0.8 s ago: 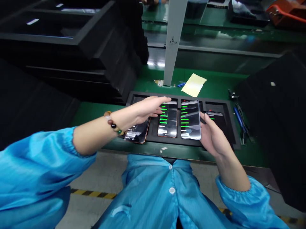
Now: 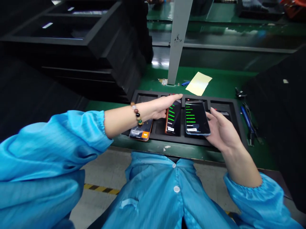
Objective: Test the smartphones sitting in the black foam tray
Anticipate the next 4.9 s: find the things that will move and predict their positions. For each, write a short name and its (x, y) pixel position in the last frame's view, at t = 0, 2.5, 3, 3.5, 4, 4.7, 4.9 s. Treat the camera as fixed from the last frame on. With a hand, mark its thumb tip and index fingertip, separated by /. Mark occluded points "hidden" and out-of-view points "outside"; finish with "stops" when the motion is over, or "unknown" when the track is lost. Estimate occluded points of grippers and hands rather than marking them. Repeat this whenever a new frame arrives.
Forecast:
orange-edged smartphone: (174, 116) (171, 128) stops
blue-edged smartphone: (197, 118) (197, 127) stops
bunch of short black cables: (246, 108) (246, 108) (244, 93) outside outside (271, 161) (267, 160)
left hand: (184, 96)/(185, 105) (123, 111)/(129, 108) (126, 114)/(133, 108) (143, 116)/(151, 107) (213, 121)/(223, 120) (214, 124)/(226, 126) (215, 134)/(229, 139)
right hand: (209, 108)/(194, 108) (247, 115)/(247, 111) (238, 97)/(242, 98) outside/(304, 99) outside (248, 164)/(243, 168) (243, 163)/(239, 166)

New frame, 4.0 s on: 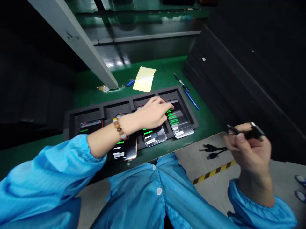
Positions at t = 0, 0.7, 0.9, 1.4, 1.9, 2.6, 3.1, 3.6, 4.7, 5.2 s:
blue-edged smartphone: (153, 132) (153, 132) (153, 132) (153, 132) (153, 132) (151, 124) stops
bunch of short black cables: (237, 135) (202, 140) (200, 140) (194, 140) (194, 140) (192, 155) (166, 153) (166, 151) (166, 151) (167, 148)
left hand: (164, 115)/(173, 110) (163, 119)/(176, 116) (167, 129)/(180, 127) (167, 104)/(171, 99) (170, 106)/(171, 100) (147, 106)/(149, 103) (145, 107)/(147, 104) (146, 107)/(148, 103) stops
right hand: (234, 133)/(230, 132) (199, 142)/(199, 146) (196, 143)/(196, 146) (190, 143)/(188, 143) (192, 142)/(189, 140) (189, 162)/(186, 159) (162, 156)/(161, 154) (160, 154)/(161, 155) (163, 154)/(161, 153) (163, 151)/(162, 151)

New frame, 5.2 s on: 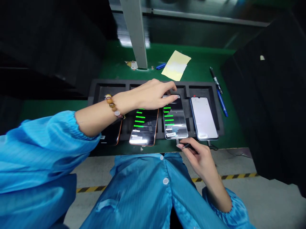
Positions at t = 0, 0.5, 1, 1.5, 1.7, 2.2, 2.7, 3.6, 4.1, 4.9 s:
orange-edged smartphone: (144, 124) (145, 122) (147, 122) (145, 121) (145, 121) (144, 122) (144, 122) (150, 110) stops
bunch of short black cables: (185, 146) (185, 157) (165, 158) (162, 153) (161, 153) (158, 152) (153, 148) (183, 147) stops
blue pen: (222, 104) (222, 104) (222, 104) (222, 104) (222, 104) (222, 104) (222, 104) (220, 91) (237, 116) (242, 132)
left hand: (178, 97)/(175, 93) (155, 109)/(158, 97) (148, 113)/(152, 96) (147, 117)/(151, 97) (145, 108)/(150, 96) (142, 129)/(150, 100) (145, 124)/(150, 100) (98, 101)/(107, 75) unknown
right hand: (179, 146)/(178, 146) (174, 173)/(170, 157) (156, 164)/(156, 166) (148, 160)/(149, 159) (148, 160)/(148, 159) (145, 159)/(147, 158) (140, 157)/(142, 156) (221, 94)/(225, 95) (238, 111)/(234, 105) (234, 115)/(231, 118)

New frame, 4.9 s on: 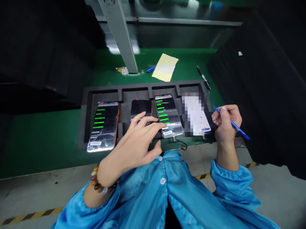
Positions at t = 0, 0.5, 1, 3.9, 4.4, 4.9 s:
blue pen: (232, 123) (232, 122) (232, 122) (197, 135) (196, 134) (185, 141)
left hand: (158, 139)/(166, 126) (155, 127)/(165, 115) (156, 131)/(167, 119) unknown
right hand: (222, 108)/(221, 111) (225, 107)/(222, 111) (221, 107)/(224, 113) (178, 126)/(189, 136) (180, 125)/(189, 135) (164, 133)/(176, 139)

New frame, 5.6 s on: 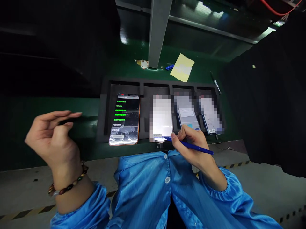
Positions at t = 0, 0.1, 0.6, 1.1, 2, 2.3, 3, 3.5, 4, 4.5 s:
blue pen: (190, 146) (192, 145) (192, 145) (227, 107) (232, 107) stops
left hand: (76, 121)/(70, 115) (76, 122)/(70, 114) (77, 121)/(69, 114) (135, 131)/(135, 122) (162, 144)/(173, 140) (162, 135)/(171, 128) (165, 127)/(170, 119) (126, 117)/(130, 106) (109, 122)/(114, 116) (108, 112)/(120, 109)
right hand: (172, 136)/(184, 145) (173, 134)/(185, 144) (174, 135)/(186, 144) (233, 111)/(225, 104) (227, 128)/(230, 117) (227, 127)/(225, 117) (210, 124)/(201, 115) (216, 138)/(220, 137) (213, 138)/(215, 137) unknown

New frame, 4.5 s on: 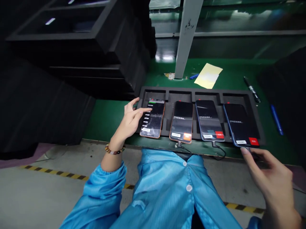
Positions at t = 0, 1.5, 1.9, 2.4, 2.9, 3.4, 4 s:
bunch of short black cables: (219, 150) (223, 156) (162, 149) (159, 145) (199, 147) stops
blue pen: (277, 120) (277, 120) (277, 120) (277, 120) (277, 120) (270, 113) (256, 123)
left hand: (142, 111)/(149, 110) (147, 110)/(149, 105) (157, 103)/(161, 101) (156, 103)/(160, 99) (155, 101)/(159, 99) stops

